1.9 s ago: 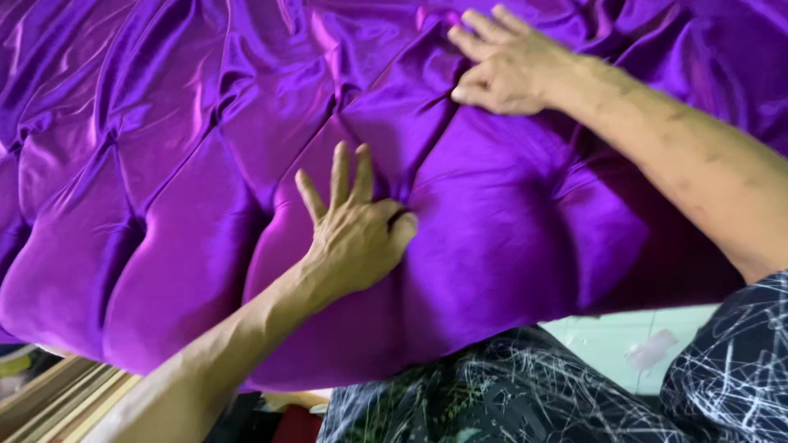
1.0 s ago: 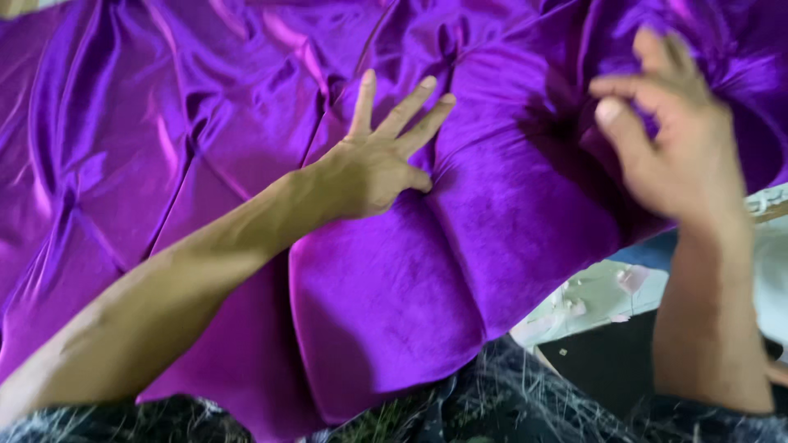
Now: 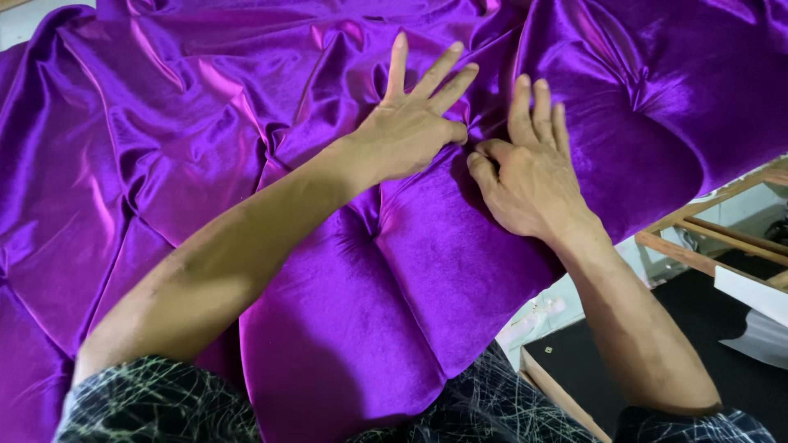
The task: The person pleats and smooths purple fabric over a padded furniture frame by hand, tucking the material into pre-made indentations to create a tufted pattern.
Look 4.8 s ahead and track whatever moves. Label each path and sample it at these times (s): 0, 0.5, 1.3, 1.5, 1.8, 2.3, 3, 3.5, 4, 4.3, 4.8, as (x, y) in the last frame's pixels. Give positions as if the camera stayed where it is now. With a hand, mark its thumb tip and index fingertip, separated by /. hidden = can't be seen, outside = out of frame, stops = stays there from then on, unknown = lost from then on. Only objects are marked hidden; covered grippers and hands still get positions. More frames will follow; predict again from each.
purple velvet fabric: (357, 185) (361, 185) (355, 187) (355, 191) (350, 189) (349, 189) (343, 202) (360, 196) (385, 172) (376, 155) (391, 151)
left hand: (438, 138)/(459, 145) (391, 112)/(391, 121) (400, 125)/(410, 134) (398, 121)/(405, 123) (368, 117)/(388, 117) (446, 227)/(454, 160) (374, 123)/(370, 75) (443, 286)/(404, 238) (470, 224)/(401, 212) (420, 179)/(379, 187) (422, 123)/(380, 106)
right hand: (472, 157)/(476, 155) (481, 156)/(479, 163) (490, 164)/(483, 155) (470, 171)/(467, 168) (418, 143)/(427, 160) (389, 111)/(389, 122) (389, 181)/(371, 141) (415, 167)/(387, 158) (421, 162)/(370, 144) (408, 132)/(383, 130) (381, 107)/(381, 114)

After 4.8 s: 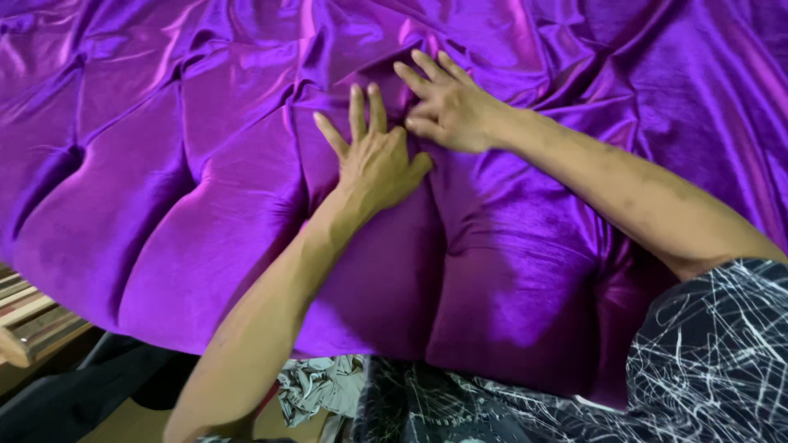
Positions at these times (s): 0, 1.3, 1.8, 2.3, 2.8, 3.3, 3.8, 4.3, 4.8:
purple velvet fabric: (394, 166) (463, 201) (496, 194) (509, 181) (537, 186) (507, 193) (498, 189) (507, 190) (499, 192)
left hand: (426, 163)/(411, 125) (537, 332)/(521, 274) (551, 260)/(502, 230) (576, 204)/(531, 182) (549, 206)/(521, 155) (538, 233)/(500, 196) (537, 217)/(505, 196) (514, 238)/(498, 224) (553, 189)/(524, 201)
right hand: (411, 126)/(414, 131) (541, 115)/(559, 112) (544, 106)/(551, 99) (536, 113)/(545, 99) (563, 115)/(574, 87) (532, 214)/(509, 187) (526, 194)/(515, 177) (550, 162)/(545, 158) (551, 154)/(545, 152)

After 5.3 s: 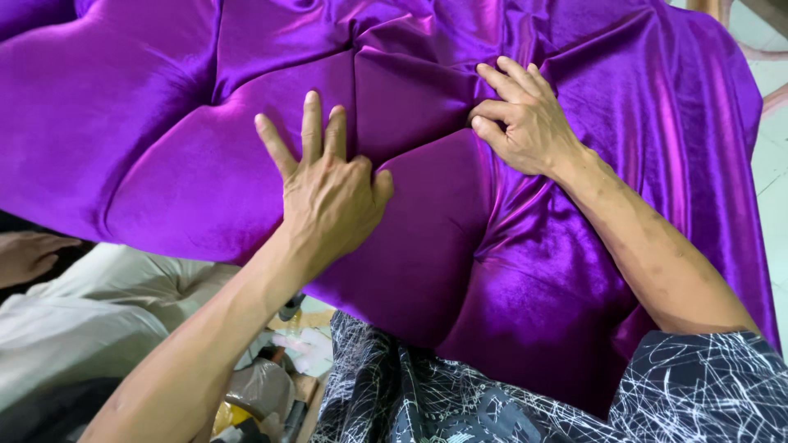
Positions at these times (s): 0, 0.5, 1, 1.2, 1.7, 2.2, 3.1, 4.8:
purple velvet fabric: (406, 154) (400, 151) (401, 152) (393, 148) (392, 146) (424, 155) (431, 146) (414, 123)
left hand: (384, 172)/(356, 185) (421, 176)/(401, 168) (453, 143)/(451, 129) (414, 159)/(383, 172) (458, 141)/(453, 130) (452, 206)/(473, 212) (465, 127)/(462, 128) (481, 194)/(473, 207)
right hand: (477, 122)/(472, 118) (477, 120)/(475, 116) (481, 117)/(480, 114) (471, 108)/(472, 116) (526, 117)/(519, 126) (444, 234)/(482, 216) (464, 205)/(470, 202) (521, 97)/(508, 99)

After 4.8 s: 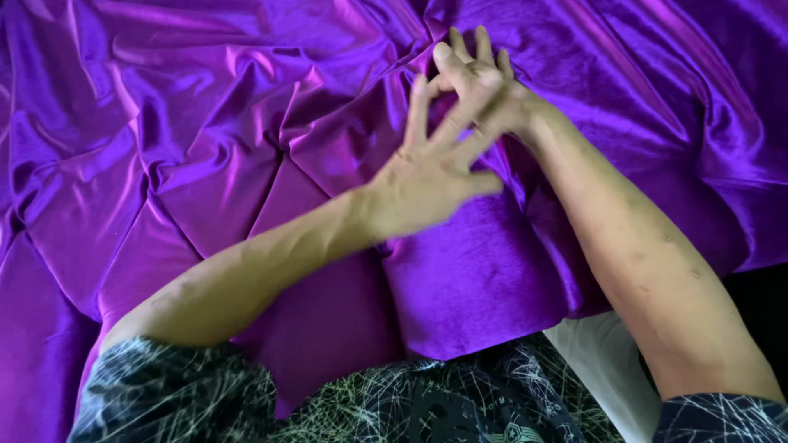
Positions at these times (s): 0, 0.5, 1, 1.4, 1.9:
left hand: (478, 174)/(482, 188) (420, 116)/(405, 122) (399, 119)/(414, 132) (357, 80)/(395, 95) (431, 158)/(467, 167)
right hand: (435, 71)/(425, 77) (489, 100)/(503, 131) (438, 142)/(447, 165) (420, 131)/(416, 139) (508, 63)/(486, 72)

